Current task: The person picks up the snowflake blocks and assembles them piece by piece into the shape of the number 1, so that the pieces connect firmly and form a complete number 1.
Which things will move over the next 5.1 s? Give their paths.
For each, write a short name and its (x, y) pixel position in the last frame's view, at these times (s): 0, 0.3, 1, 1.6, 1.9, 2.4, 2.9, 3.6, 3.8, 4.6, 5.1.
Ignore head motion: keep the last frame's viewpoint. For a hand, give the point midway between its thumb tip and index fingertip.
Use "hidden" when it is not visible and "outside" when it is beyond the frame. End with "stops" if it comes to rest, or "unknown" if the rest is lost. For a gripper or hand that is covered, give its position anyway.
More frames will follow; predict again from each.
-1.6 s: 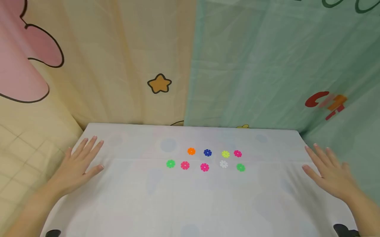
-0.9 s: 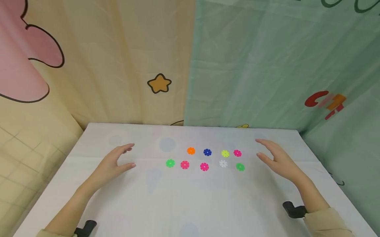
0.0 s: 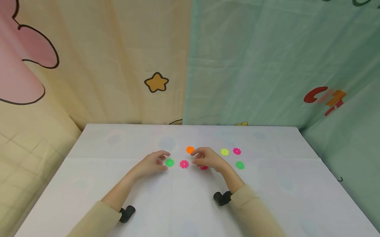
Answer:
green snowflake block: (170, 163) (170, 163) (170, 162) (168, 164) (167, 165) (174, 167) (178, 171) (181, 172) (183, 172) (185, 173) (187, 179)
pink snowflake block: (184, 164) (184, 164) (184, 164) (186, 164) (187, 164) (189, 164) (190, 165) (190, 164) (191, 163) (191, 165) (191, 169)
left hand: (167, 162) (168, 164) (169, 164) (166, 164) (166, 166) (173, 167) (178, 170) (182, 171) (182, 171) (185, 171) (187, 175)
right hand: (190, 160) (184, 162) (183, 165) (185, 162) (186, 163) (188, 164) (189, 165) (188, 165) (188, 163) (189, 166) (189, 170)

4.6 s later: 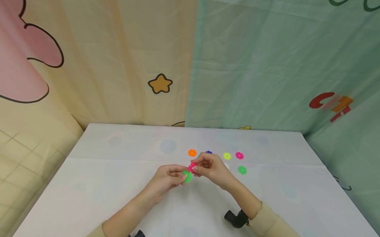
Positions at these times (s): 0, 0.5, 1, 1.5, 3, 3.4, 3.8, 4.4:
green snowflake block: (186, 176) (189, 183) (189, 184) (188, 182) (189, 187) (190, 192) (192, 193) (184, 190)
pink snowflake block: (193, 169) (193, 173) (193, 175) (191, 174) (193, 178) (194, 181) (195, 181) (186, 179)
left hand: (187, 175) (189, 179) (190, 182) (189, 180) (192, 179) (194, 183) (195, 183) (187, 178)
right hand: (190, 170) (191, 174) (191, 178) (190, 177) (192, 178) (191, 181) (191, 180) (213, 167)

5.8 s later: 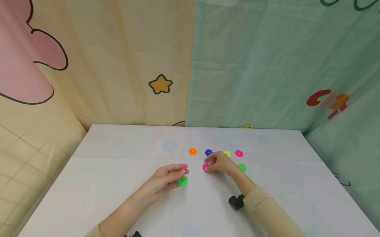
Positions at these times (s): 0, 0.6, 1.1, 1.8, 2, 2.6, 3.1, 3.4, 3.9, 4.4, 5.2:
pink snowflake block: (206, 167) (207, 167) (202, 165) (193, 160) (191, 162) (192, 163) (191, 164) (190, 166) (192, 164) (194, 161) (193, 160)
left hand: (184, 169) (184, 170) (185, 171) (187, 171) (188, 172) (189, 173) (190, 174) (189, 175) (190, 172) (192, 170) (193, 168)
right hand: (204, 167) (204, 168) (199, 166) (191, 159) (190, 161) (190, 163) (189, 163) (189, 165) (191, 163) (193, 161) (192, 160)

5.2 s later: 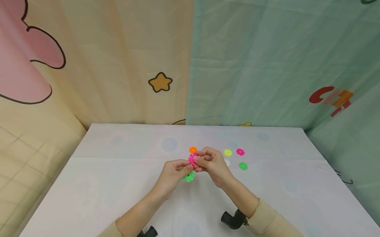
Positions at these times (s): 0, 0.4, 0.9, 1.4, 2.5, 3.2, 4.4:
green snowflake block: (189, 176) (188, 178) (187, 180) (187, 181) (187, 184) (185, 183) (179, 182)
pink snowflake block: hidden hidden (191, 170) (191, 171) (189, 175) (187, 173) (182, 172)
pink snowflake block: (194, 159) (193, 161) (192, 163) (192, 164) (191, 167) (189, 165) (184, 164)
left hand: (193, 167) (193, 169) (190, 169) (190, 169) (190, 166) (188, 165) (182, 164)
right hand: (193, 159) (193, 159) (193, 162) (193, 162) (192, 165) (210, 159) (246, 160)

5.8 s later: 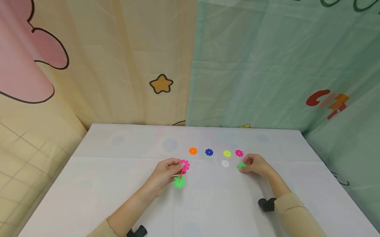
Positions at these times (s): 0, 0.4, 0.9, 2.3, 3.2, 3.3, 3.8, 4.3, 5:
pink snowflake block: (185, 165) (185, 166) (186, 166) (191, 169) (191, 169) (191, 169) (188, 170) (187, 174) (187, 174)
green snowflake block: (242, 165) (242, 167) (237, 168) (209, 161) (195, 158) (195, 159) (193, 160) (190, 163) (189, 163)
left hand: (183, 166) (183, 166) (184, 167) (189, 168) (189, 169) (190, 169) (188, 168) (185, 172) (186, 171)
right hand: (242, 168) (241, 167) (237, 167) (208, 159) (194, 158) (194, 158) (192, 161) (188, 165) (189, 165)

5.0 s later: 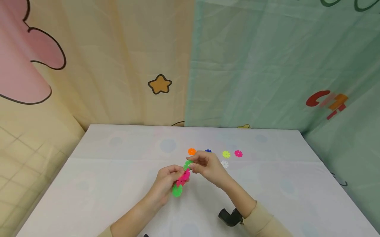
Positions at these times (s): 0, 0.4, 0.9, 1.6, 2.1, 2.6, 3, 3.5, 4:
green snowflake block: (178, 191) (179, 189) (182, 193) stops
right hand: (188, 167) (190, 163) (190, 166) (194, 164) (219, 159) (228, 160) (226, 164) (223, 164) (223, 166)

